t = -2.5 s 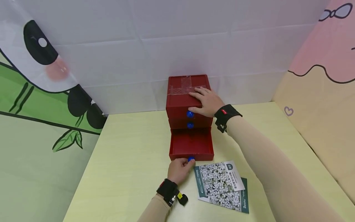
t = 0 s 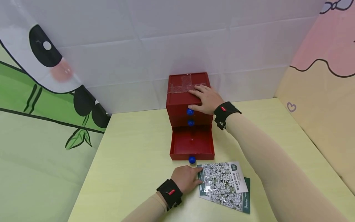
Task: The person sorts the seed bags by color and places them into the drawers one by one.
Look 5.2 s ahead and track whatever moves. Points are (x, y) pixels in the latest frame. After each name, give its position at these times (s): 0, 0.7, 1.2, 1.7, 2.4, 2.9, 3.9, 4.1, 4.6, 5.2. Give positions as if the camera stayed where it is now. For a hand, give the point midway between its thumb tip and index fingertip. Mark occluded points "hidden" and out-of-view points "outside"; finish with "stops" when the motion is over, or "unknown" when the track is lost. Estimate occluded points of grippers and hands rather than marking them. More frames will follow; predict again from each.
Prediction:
white flower seed packet: (222, 178) (220, 180) (220, 179) (220, 180) (218, 180) (218, 180) (212, 171) (208, 167) (200, 158) (194, 147)
left hand: (198, 174) (195, 173) (199, 177) (197, 178) (195, 173) (195, 170) (189, 159) (185, 155) (178, 146) (173, 136)

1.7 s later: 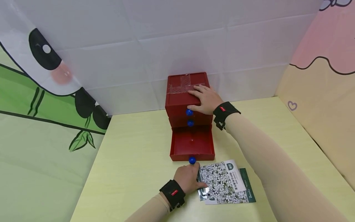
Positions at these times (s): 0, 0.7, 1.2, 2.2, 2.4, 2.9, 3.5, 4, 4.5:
white flower seed packet: (220, 180) (218, 180) (219, 180) (212, 172) (208, 167) (200, 159) (194, 148) (192, 144) (193, 139)
left hand: (197, 178) (196, 173) (195, 171) (189, 159) (185, 155) (178, 147) (173, 137) (173, 132) (173, 129)

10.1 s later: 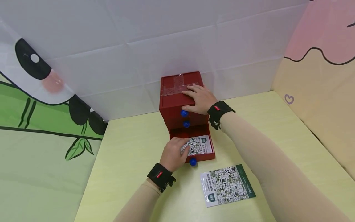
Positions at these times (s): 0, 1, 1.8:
left hand: (186, 143) (209, 170) unknown

